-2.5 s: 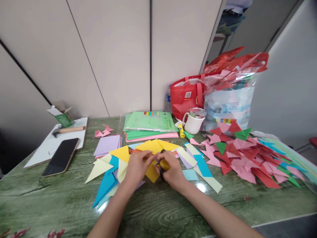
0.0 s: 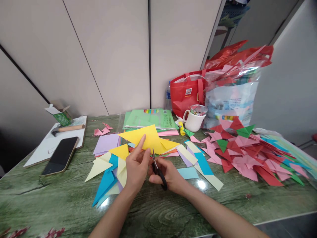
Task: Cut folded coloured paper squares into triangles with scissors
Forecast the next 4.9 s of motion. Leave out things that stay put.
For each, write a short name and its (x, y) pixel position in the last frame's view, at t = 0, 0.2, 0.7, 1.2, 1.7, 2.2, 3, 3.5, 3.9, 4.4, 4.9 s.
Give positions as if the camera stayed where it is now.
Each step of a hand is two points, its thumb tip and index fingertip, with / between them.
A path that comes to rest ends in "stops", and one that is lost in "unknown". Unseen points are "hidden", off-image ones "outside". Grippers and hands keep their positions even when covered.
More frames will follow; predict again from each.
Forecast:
left hand: (150, 150)/(142, 136) (150, 149)/(141, 135) (151, 149)/(142, 136) (149, 149)/(142, 135) (149, 149)/(145, 138) (152, 150)/(144, 136) (152, 150)/(146, 138) (150, 149)/(144, 136) (147, 148)/(146, 139) (147, 149)/(147, 139) (149, 149)/(148, 140)
right hand: (149, 182)/(150, 170) (148, 181)/(151, 170) (147, 180)/(151, 170) (146, 177)/(151, 170) (147, 178)/(151, 166) (147, 177)/(151, 167) (147, 173)/(152, 167) (147, 174)/(155, 168) (146, 175)/(155, 169) (148, 173)/(153, 168) (148, 173)/(153, 164)

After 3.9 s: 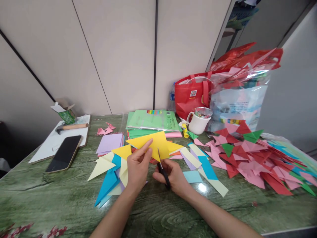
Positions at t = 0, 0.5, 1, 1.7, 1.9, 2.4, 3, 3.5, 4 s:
black-handled scissors: (162, 170) (163, 170) (163, 168) (165, 168) (165, 168) (164, 169) (167, 167) (169, 171) (168, 171)
folded yellow paper piece: (152, 143) (152, 144) (152, 144) (153, 144) (153, 144) (152, 145) (154, 148) stops
left hand: (151, 150)/(150, 140) (152, 150)/(151, 140) (153, 150)/(152, 141) (155, 151)/(152, 139) (155, 151)/(152, 139) (152, 148)/(149, 138) (156, 151)/(154, 140) stops
right hand: (151, 177)/(159, 171) (152, 175)/(157, 170) (152, 174)/(157, 166) (152, 173)/(158, 165) (152, 172)/(157, 166) (152, 174)/(157, 166) (155, 173)/(157, 165) stops

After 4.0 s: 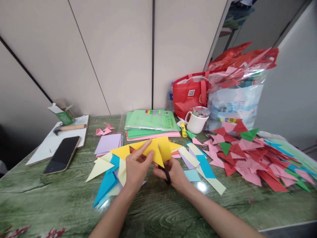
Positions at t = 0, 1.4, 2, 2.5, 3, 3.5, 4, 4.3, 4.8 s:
black-handled scissors: (166, 171) (168, 172) (168, 164) (179, 155) (154, 174) (184, 153) (176, 151) (175, 147) (158, 161)
folded yellow paper piece: (154, 149) (155, 151) (156, 153) (118, 161) (116, 158) stops
yellow paper strip: hidden (167, 150) (169, 144) (158, 173) (154, 181) (188, 169) stops
pointed folded yellow paper: (174, 147) (174, 147) (174, 147) (174, 147) (165, 148) (163, 149) (155, 147) (149, 142) (124, 121)
left hand: (155, 152)/(151, 139) (158, 155)/(155, 141) (161, 156)/(160, 144) (117, 153)/(118, 146) (144, 150)/(149, 151) (145, 145)/(150, 146) (135, 142)/(142, 135) (141, 146)/(141, 134) (129, 136)/(126, 129)
right hand: (152, 173)/(157, 164) (152, 168)/(160, 161) (157, 161)/(163, 159) (172, 151)/(174, 147) (160, 174)/(156, 174) (188, 157)/(182, 152) (167, 150)/(170, 148) (163, 148)/(170, 142) (144, 169)/(149, 163)

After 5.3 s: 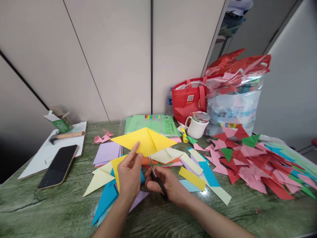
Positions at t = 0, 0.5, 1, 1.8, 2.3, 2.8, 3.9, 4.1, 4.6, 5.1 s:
black-handled scissors: (156, 178) (157, 181) (159, 183) stops
pointed folded yellow paper: (144, 141) (149, 148) (150, 149) (150, 150) (150, 150) (151, 151) (154, 154) stops
left hand: (143, 154)/(137, 143) (151, 159)/(145, 148) (151, 161)/(143, 149) (152, 162)/(143, 150) (153, 162)/(143, 150) (153, 162)/(145, 151) (150, 161)/(144, 147) stops
right hand: (146, 187)/(147, 180) (148, 195)/(148, 181) (151, 196)/(150, 182) (150, 197)/(150, 184) (149, 198)/(150, 184) (146, 196)/(151, 185) (147, 196)/(151, 181) (147, 196)/(151, 183) (148, 191)/(152, 184) (148, 188)/(152, 184)

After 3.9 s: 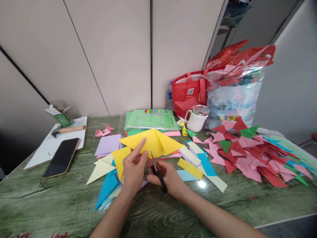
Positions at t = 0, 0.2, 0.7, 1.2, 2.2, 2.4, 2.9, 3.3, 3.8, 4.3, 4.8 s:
pointed folded yellow paper: (151, 142) (151, 142) (150, 142) (151, 142) (153, 145) (153, 145) (152, 145) (153, 147) (153, 148) (153, 148) (144, 144)
right hand: (145, 182)/(149, 170) (145, 182)/(149, 171) (146, 178)/(150, 173) (146, 176)/(150, 172) (147, 176)/(151, 168) (147, 176)/(152, 168) (148, 174)/(152, 169) (148, 177)/(153, 167) (148, 176)/(152, 166) (148, 174)/(154, 169) (146, 179)/(151, 173)

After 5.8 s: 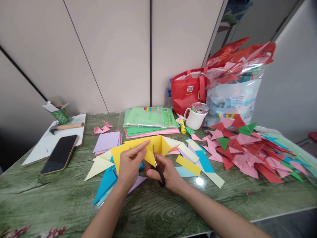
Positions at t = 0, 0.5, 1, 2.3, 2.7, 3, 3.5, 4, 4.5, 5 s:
black-handled scissors: (158, 168) (160, 167) (159, 167) (162, 171) (162, 169) (163, 169) (156, 165) (162, 155) (160, 166) (169, 153)
pointed folded yellow paper: (148, 147) (149, 149) (150, 149) (153, 152) (153, 152) (154, 152) (134, 148) (124, 148) (127, 155) (123, 153)
yellow paper with folded flap: hidden hidden hidden (169, 147) (167, 146) (167, 146) (166, 154) (166, 154) (159, 173) (168, 179)
left hand: (146, 149)/(147, 142) (149, 150)/(149, 140) (149, 149)/(149, 141) (151, 150)/(152, 140) (152, 151)/(153, 141) (152, 151)/(153, 141) (138, 146)/(138, 138) (126, 152)/(130, 154) (129, 148)/(135, 147) (161, 174)/(162, 167)
right hand: (148, 173)/(150, 170) (149, 173)/(152, 166) (147, 175)/(153, 166) (147, 177)/(152, 165) (146, 174)/(152, 163) (146, 172)/(153, 164) (146, 170)/(151, 167) (165, 159)/(160, 153) (167, 169)/(156, 162) (160, 151)/(164, 148)

